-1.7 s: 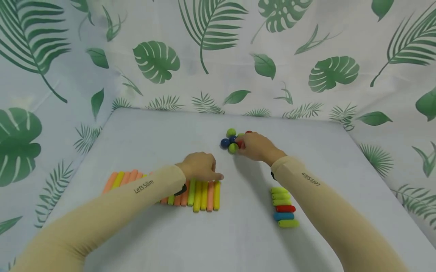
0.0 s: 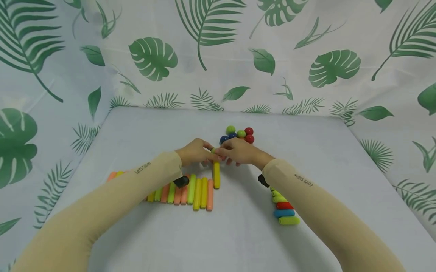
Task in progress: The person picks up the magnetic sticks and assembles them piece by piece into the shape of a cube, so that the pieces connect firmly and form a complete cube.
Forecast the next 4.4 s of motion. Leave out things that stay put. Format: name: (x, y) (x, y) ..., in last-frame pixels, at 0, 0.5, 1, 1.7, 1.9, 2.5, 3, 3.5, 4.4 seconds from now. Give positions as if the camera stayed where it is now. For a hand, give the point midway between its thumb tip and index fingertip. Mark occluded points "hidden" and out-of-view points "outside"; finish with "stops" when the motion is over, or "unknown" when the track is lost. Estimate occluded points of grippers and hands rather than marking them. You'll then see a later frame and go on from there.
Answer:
green magnetic ball: (215, 153) (206, 147) (208, 149) (215, 158) (214, 158) (209, 157) (209, 157) (209, 155) (208, 152)
long yellow magnetic stick: (217, 174) (209, 162) (209, 167) (215, 177) (216, 178) (212, 177) (211, 176) (210, 174) (209, 170)
long orange magnetic stick: (210, 195) (210, 197) (220, 199) (230, 159) (228, 158) (227, 155) (227, 155) stops
red magnetic ball: (241, 141) (241, 141) (241, 141) (241, 141) (241, 142) (240, 143) (244, 150) stops
long yellow magnetic stick: (204, 193) (204, 193) (204, 193) (204, 193) (204, 193) (204, 193) (204, 193) (204, 193) (226, 205)
left hand: (225, 155) (215, 148) (218, 149) (225, 157) (227, 157) (223, 158) (223, 157) (222, 155) (219, 151)
right hand: (224, 154) (219, 184) (230, 192) (242, 160) (241, 158) (247, 147) (251, 150) (245, 156) (228, 202)

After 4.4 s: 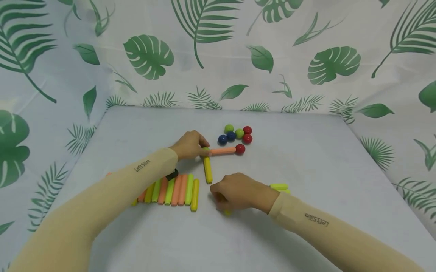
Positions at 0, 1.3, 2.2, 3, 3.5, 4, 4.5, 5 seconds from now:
long yellow magnetic stick: (224, 206) (244, 167) stops
red magnetic ball: (247, 139) (247, 139) (251, 143) (217, 178) (210, 187) stops
red magnetic ball: (247, 131) (247, 131) (247, 131) (247, 131) (247, 131) (247, 131) (251, 137) (258, 172)
right hand: (226, 203) (253, 165) (259, 145) (225, 177) (218, 183) (255, 130) (257, 137) (264, 171)

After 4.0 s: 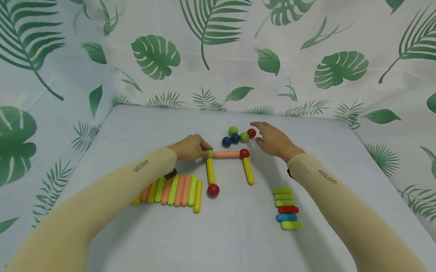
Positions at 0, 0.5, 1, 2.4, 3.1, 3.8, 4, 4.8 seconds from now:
red magnetic ball: (251, 133) (255, 139) (262, 175) (253, 190) (253, 190) (253, 190) (253, 190) hidden
long yellow magnetic stick: (198, 196) (198, 196) (198, 196) (198, 196) (201, 189) (204, 189) (201, 201) (232, 192)
right hand: (259, 133) (261, 139) (268, 174) (239, 182) (210, 203) (211, 204) (205, 225) (234, 193)

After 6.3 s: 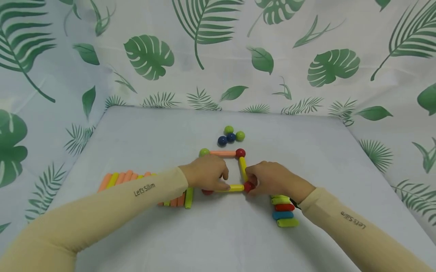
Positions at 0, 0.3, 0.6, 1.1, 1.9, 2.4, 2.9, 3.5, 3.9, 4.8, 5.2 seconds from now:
short green magnetic stick: (278, 188) (278, 188) (278, 188) (278, 188) (250, 162) (220, 159) (214, 159) (216, 162) stops
long green magnetic stick: (189, 196) (189, 196) (189, 196) (189, 196) (189, 196) (189, 196) (189, 196) (188, 200) (199, 192) (225, 171) (224, 170)
left hand: (233, 184) (216, 177) (213, 185) (210, 149) (215, 151) (215, 150) (216, 151) (215, 151) (215, 151) (224, 162) (225, 163)
right hand: (257, 191) (258, 191) (257, 192) (281, 184) (257, 165) (228, 161) (223, 160) (200, 197) (199, 207) (233, 173) (232, 173)

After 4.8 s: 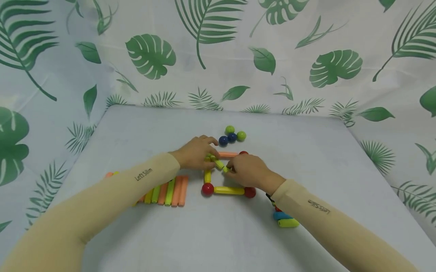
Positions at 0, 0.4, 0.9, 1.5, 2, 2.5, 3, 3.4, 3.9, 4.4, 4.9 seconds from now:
long green magnetic stick: (227, 172) (226, 170) (234, 181) stops
long orange magnetic stick: (183, 191) (183, 191) (183, 191) (183, 191) (183, 191) (183, 192) (192, 211) (201, 232) (207, 175) (210, 182) (210, 182)
left hand: (225, 162) (226, 164) (220, 147) (216, 152) (217, 153) (216, 154) (216, 154) (216, 153) (215, 166) (216, 190) (216, 191)
right hand: (234, 173) (233, 173) (241, 170) (258, 195) (223, 206) (193, 219) (207, 220) (218, 231) (216, 180) (218, 188) (256, 133)

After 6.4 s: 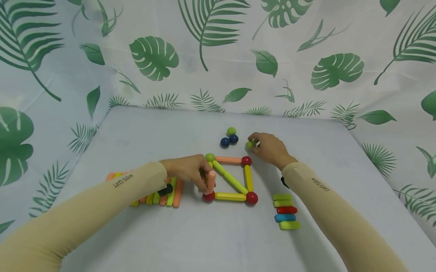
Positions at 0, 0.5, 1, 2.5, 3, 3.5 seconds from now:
green magnetic ball: (251, 145) (217, 159) (214, 169) stops
long orange magnetic stick: (178, 193) (178, 193) (178, 193) (190, 227) (212, 244) (240, 175)
left hand: (218, 190) (218, 190) (219, 187) (224, 169) stops
right hand: (256, 144) (226, 160) (223, 170) (198, 224) (218, 244) (244, 177)

